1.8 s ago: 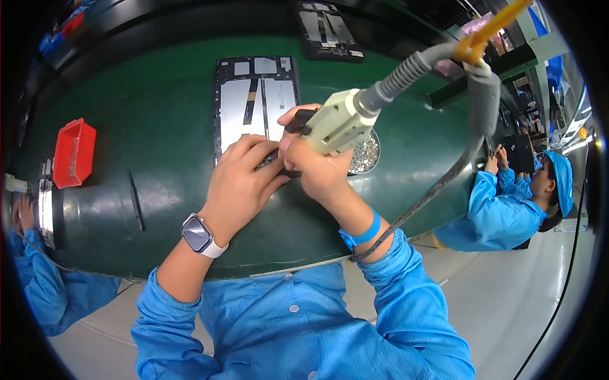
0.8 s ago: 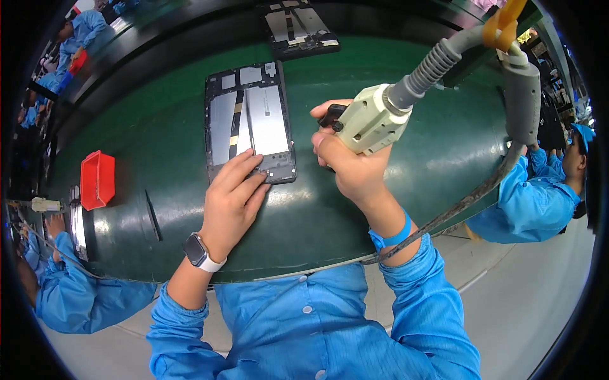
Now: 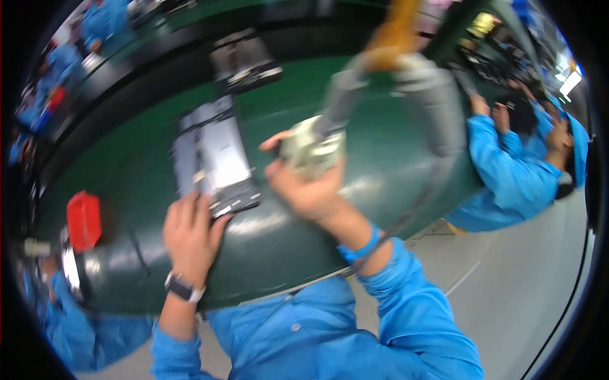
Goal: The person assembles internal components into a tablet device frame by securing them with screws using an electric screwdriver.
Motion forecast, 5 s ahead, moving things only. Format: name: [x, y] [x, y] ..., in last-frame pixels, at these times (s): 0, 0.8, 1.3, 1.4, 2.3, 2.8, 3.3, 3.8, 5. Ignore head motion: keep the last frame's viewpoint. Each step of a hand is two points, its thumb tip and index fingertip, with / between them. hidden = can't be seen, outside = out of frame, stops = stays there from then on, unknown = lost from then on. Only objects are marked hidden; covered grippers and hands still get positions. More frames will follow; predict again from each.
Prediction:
pale green electric screwdriver: [312, 147] [276, 152] [277, 149] [284, 146] [304, 145] [307, 142] [347, 117] [345, 91] [339, 93]
black and silver tablet frame: [213, 160] [132, 120] [121, 126] stops
black and silver tablet frame: [244, 61] [244, 61] [234, 63] [237, 61] [178, 178] [191, 164] [197, 157] stops
left hand: [219, 220]/[201, 200] [151, 139]/[145, 126] [206, 100]/[197, 84] [194, 96]/[190, 85] [224, 214]/[223, 202] [241, 206]/[240, 197] [247, 209]/[247, 194] [244, 212]/[246, 196] [243, 212]/[245, 197]
right hand: [266, 166]/[268, 144] [267, 163]/[271, 154] [262, 164]/[268, 138] [265, 161]/[269, 138] [269, 163]/[269, 141] [273, 161]/[272, 136] [304, 131]/[309, 113] [310, 102]/[310, 94] [307, 106]/[306, 96]

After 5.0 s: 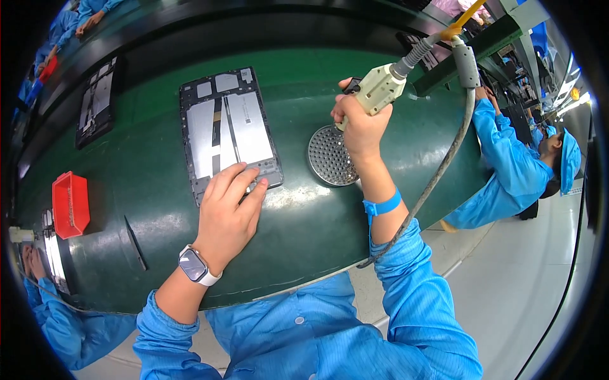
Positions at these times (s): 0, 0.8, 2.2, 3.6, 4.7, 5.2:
pale green electric screwdriver: [378, 90] [342, 125] [406, 101] [321, 138] [375, 126] [361, 127]
left hand: [257, 199]/[263, 183] [262, 196]/[267, 183] [252, 201]/[256, 188] [255, 200]/[248, 182] [251, 200]/[250, 182] [241, 200]/[246, 186]
right hand: [343, 96]/[343, 85] [289, 147]/[286, 124] [369, 103]/[370, 91] [263, 163]/[258, 137] [323, 136]/[323, 114] [314, 140]/[321, 115]

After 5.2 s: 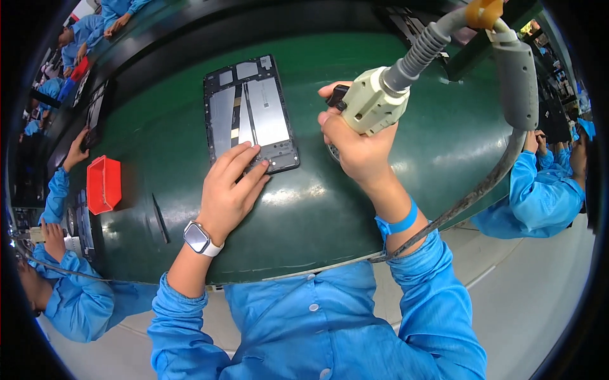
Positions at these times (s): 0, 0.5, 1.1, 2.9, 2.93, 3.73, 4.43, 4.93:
pale green electric screwdriver: [373, 102] [366, 99] [364, 99] [404, 93] [402, 92] [397, 96] [395, 98] [384, 99]
left hand: [263, 179]/[266, 164] [267, 176]/[265, 163] [267, 175]/[266, 162] [251, 162]/[251, 153] [253, 158]/[253, 151] [261, 147]/[258, 143] [262, 148]/[257, 146] [258, 146]/[258, 141]
right hand: [325, 115]/[330, 90] [321, 114]/[327, 90] [320, 114]/[323, 91] [357, 101]/[360, 88] [357, 102]/[360, 88] [353, 107]/[354, 85] [348, 107]/[352, 87] [340, 111]/[344, 90]

